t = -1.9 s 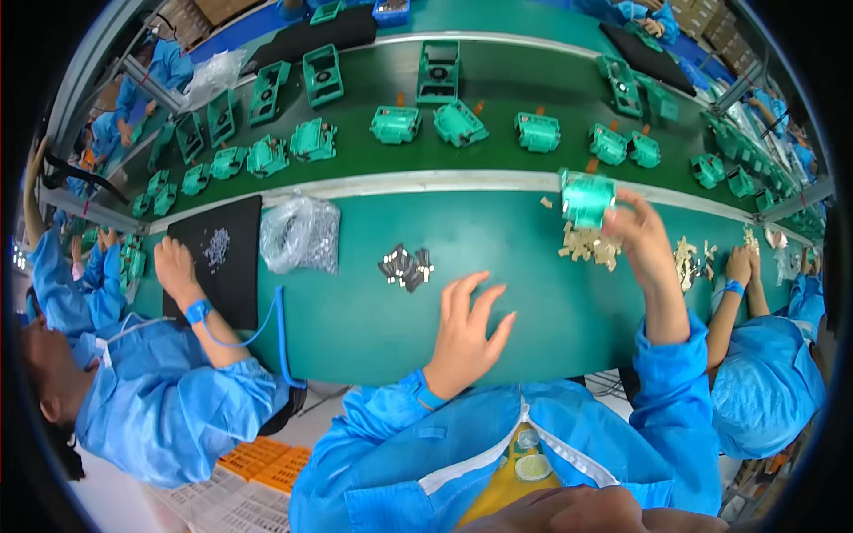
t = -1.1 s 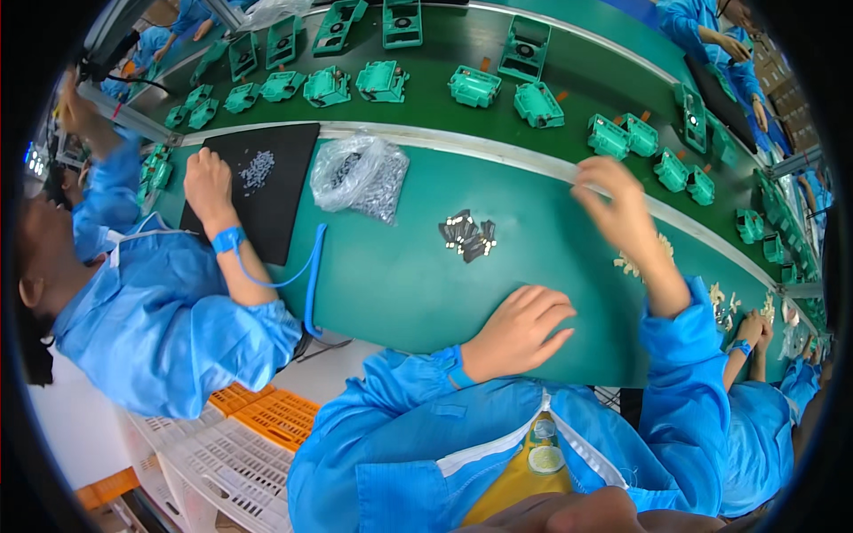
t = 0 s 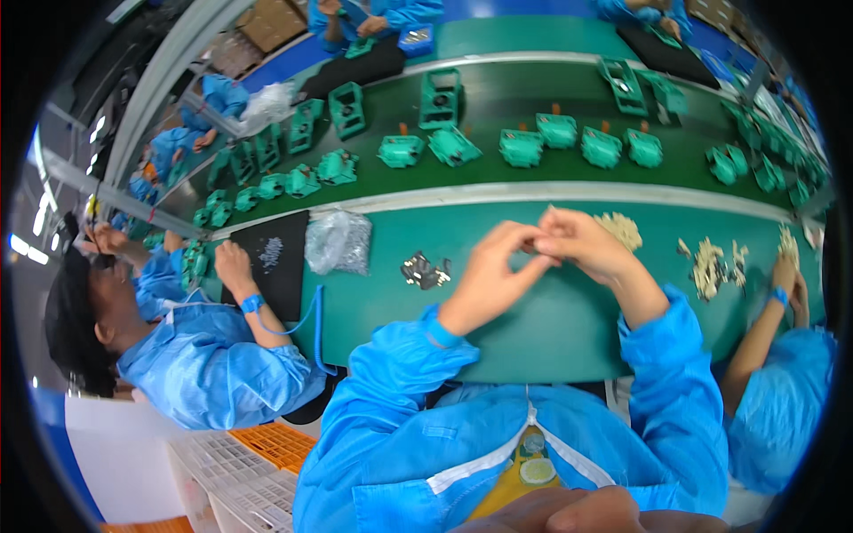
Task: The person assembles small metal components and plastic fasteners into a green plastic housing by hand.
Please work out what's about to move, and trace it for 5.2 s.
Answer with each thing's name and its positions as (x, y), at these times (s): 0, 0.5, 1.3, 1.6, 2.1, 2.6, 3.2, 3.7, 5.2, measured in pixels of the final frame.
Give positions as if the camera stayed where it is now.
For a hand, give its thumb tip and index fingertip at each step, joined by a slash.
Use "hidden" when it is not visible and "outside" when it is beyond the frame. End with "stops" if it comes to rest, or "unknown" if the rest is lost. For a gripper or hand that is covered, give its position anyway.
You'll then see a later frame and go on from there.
black adhesive strip with metal contacts: (530, 247) (580, 221) (580, 242) hidden hidden hidden hidden (585, 246) (582, 228)
left hand: (547, 261)/(547, 239) (578, 241)/(577, 217) (574, 251)/(569, 248) (577, 281)/(570, 275) (576, 307)/(566, 304) (579, 308)/(569, 304) (577, 287)/(571, 283) (577, 247)/(574, 248) (575, 232)/(575, 225)
right hand: (538, 243)/(540, 241) (583, 237)/(593, 234) (587, 244)/(589, 245) (595, 263)/(599, 267) (595, 276)/(596, 277) (595, 281)/(597, 281) (593, 271)/(596, 275) (592, 249)/(594, 248) (585, 232)/(583, 231)

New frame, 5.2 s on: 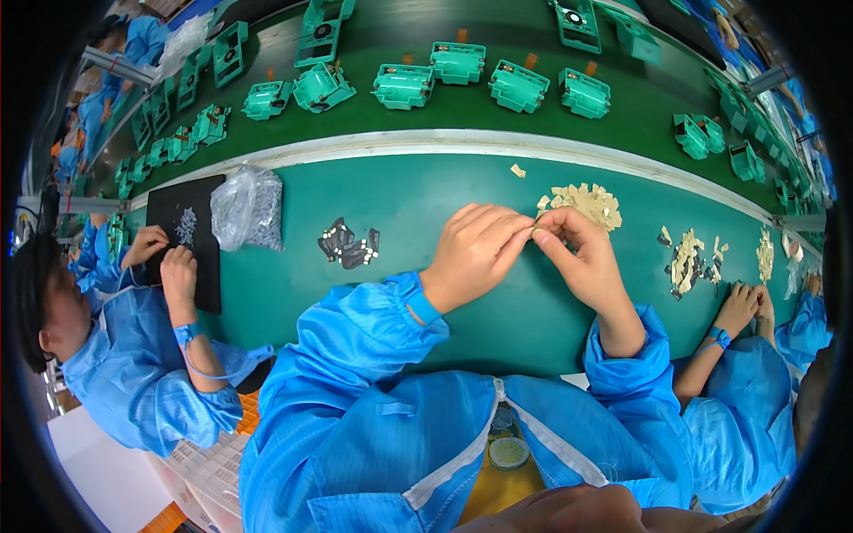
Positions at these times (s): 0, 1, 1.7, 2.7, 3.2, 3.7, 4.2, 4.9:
black adhesive strip with metal contacts: (534, 227) (555, 216) (556, 218) (547, 223) (541, 229) (539, 231) (536, 231) (556, 224)
left hand: (524, 232)/(525, 224) (545, 222)/(551, 217) (546, 226)/(550, 220) (540, 230)/(543, 224) (530, 237)/(532, 233) (529, 239)/(529, 237) (527, 240)/(526, 236) (522, 232)/(523, 228)
right hand: (538, 234)/(536, 229) (562, 223)/(565, 222) (564, 227)/(565, 225) (556, 230)/(556, 226) (550, 236)/(549, 231) (550, 236)/(550, 233) (546, 235)/(543, 234) (565, 224)/(562, 229)

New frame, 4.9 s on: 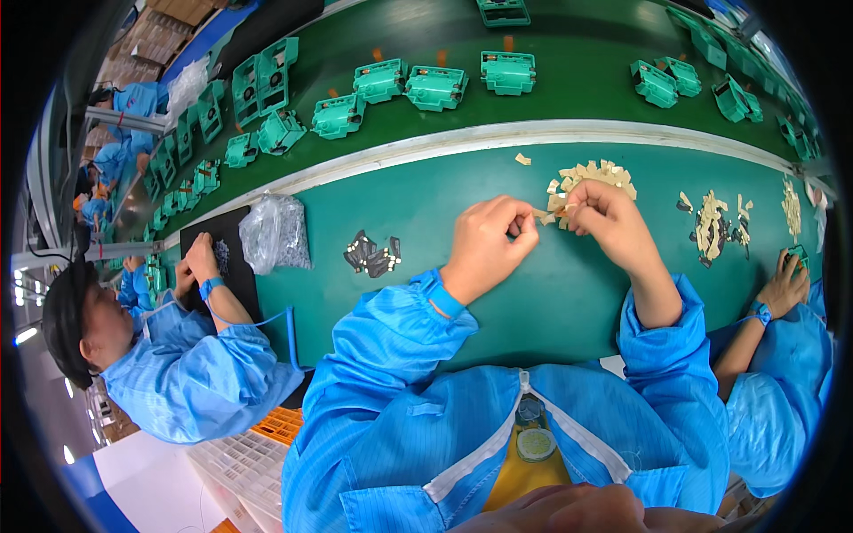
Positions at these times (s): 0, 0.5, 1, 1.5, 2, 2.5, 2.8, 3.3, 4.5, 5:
green plastic housing: (732, 101) (732, 101) (732, 101) (732, 101) (732, 101) (732, 101) (732, 101) (732, 101) (732, 101) (722, 79)
black adhesive strip with metal contacts: (561, 211) (599, 151) (583, 161) (573, 169) (564, 192) (559, 193) (563, 198) (564, 201) (600, 201) (703, 75)
left hand: (529, 223)/(528, 218) (574, 198)/(574, 196) (559, 198)/(563, 193) (551, 202)/(548, 200) (555, 205)/(554, 197) (551, 202)/(551, 194) (552, 203)/(554, 200) (553, 206)/(555, 203) (578, 215)/(594, 207) (586, 229)/(599, 214)
right hand: (570, 209)/(568, 214) (611, 160)/(602, 154) (595, 168)/(587, 163) (587, 173)/(579, 171) (573, 193)/(571, 189) (571, 199)/(572, 193) (572, 203)/(572, 196) (573, 204)/(573, 197) (596, 181)/(613, 211) (698, 77)/(709, 73)

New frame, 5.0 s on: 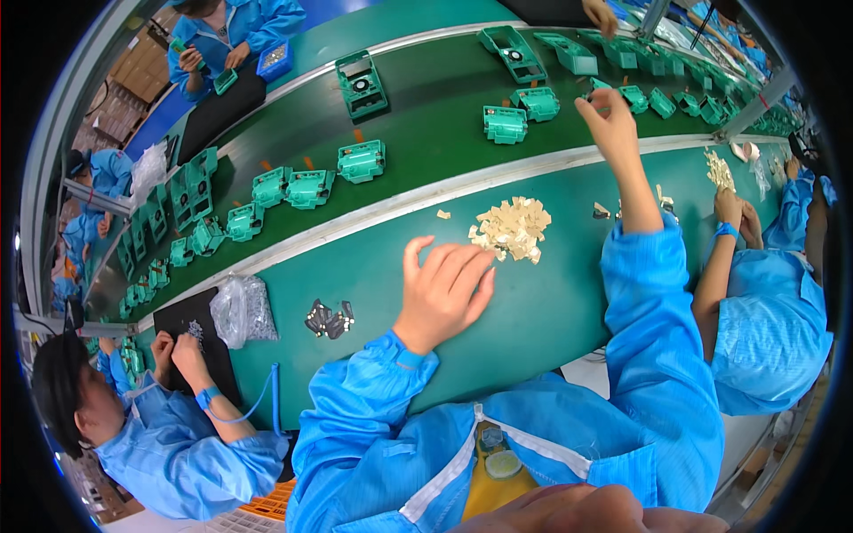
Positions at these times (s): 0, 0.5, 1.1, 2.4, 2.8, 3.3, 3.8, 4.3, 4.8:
green plastic housing: (601, 95) (562, 150) (413, 350) (425, 369) (424, 367) (428, 366) (428, 363) stops
black adhesive strip with metal contacts: (585, 97) (547, 184) (472, 321) (471, 349) (476, 357) (474, 364) (466, 366) stops
left hand: (484, 269)/(489, 253) (451, 338)/(451, 324) (413, 354)/(401, 331) (440, 386)/(424, 338) (437, 376)/(413, 333) (443, 380)/(427, 339) stops
right hand: (579, 102)/(592, 93) (569, 137)/(595, 100) (480, 342)/(477, 325) (475, 345)/(481, 347) (474, 361)/(485, 357) (472, 370)/(481, 364) (465, 373)/(472, 366) stops

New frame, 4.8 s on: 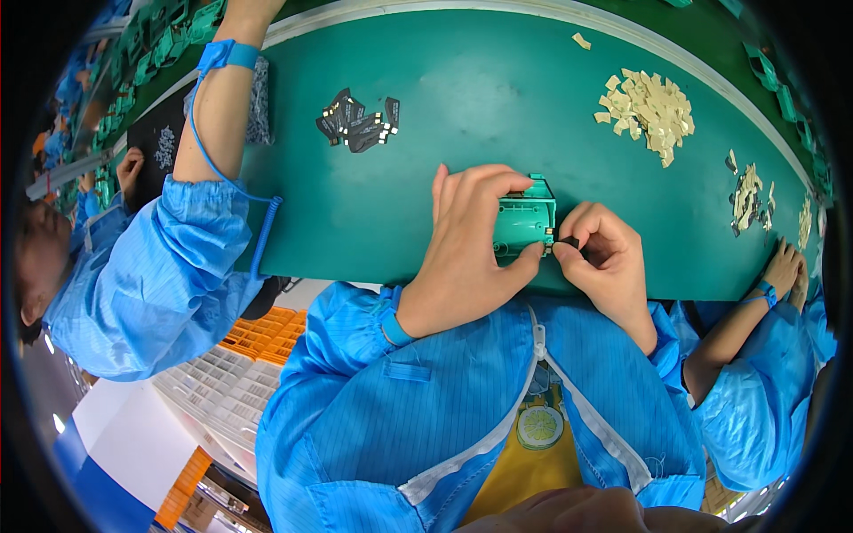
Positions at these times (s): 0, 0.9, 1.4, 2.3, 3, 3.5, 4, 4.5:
green plastic housing: (524, 217) (524, 215) (528, 209) (550, 209) (545, 213) stops
black adhesive strip with metal contacts: (564, 244) (574, 238) (577, 231) (598, 246) (585, 252) (582, 251) (580, 257) (598, 239)
left hand: (527, 247)/(524, 183) (536, 241)/(537, 182) (549, 237)/(556, 173) (570, 274)/(576, 171) (562, 267)/(569, 186) (556, 264)/(567, 187) (554, 269)/(562, 189) (562, 283)/(561, 178)
right hand: (557, 249)/(578, 249) (570, 246)/(588, 247) (590, 233)/(606, 237) (610, 251)/(615, 259) (598, 259)/(606, 262) (596, 258)/(606, 262) (599, 249)/(617, 222) (620, 220)/(619, 209)

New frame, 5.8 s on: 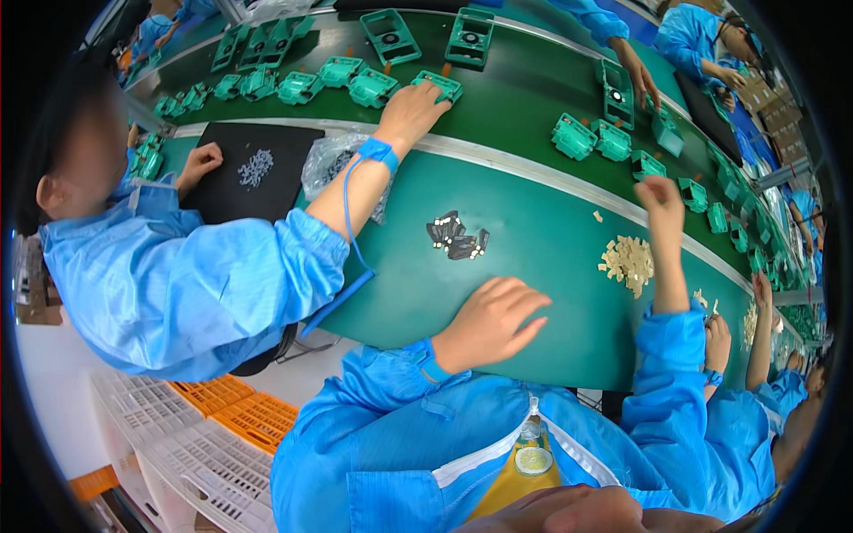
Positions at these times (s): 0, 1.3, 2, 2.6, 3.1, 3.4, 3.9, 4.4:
black adhesive strip with metal contacts: hidden (644, 241) (629, 244) (622, 249) (621, 248) (627, 250) (668, 226) (658, 232)
left hand: (538, 322)/(543, 302) (642, 241)/(640, 235) (621, 239)/(621, 232) (616, 247)/(620, 241) (612, 248)/(616, 242) (608, 233)/(608, 231) (642, 246)/(641, 246) (642, 240)/(645, 235)
right hand: (638, 185)/(642, 181) (648, 246)/(644, 239) (632, 249)/(629, 248) (624, 253)/(621, 250) (626, 253)/(625, 250) (637, 250)/(633, 248) (675, 234)/(672, 227) (665, 237)/(661, 229)

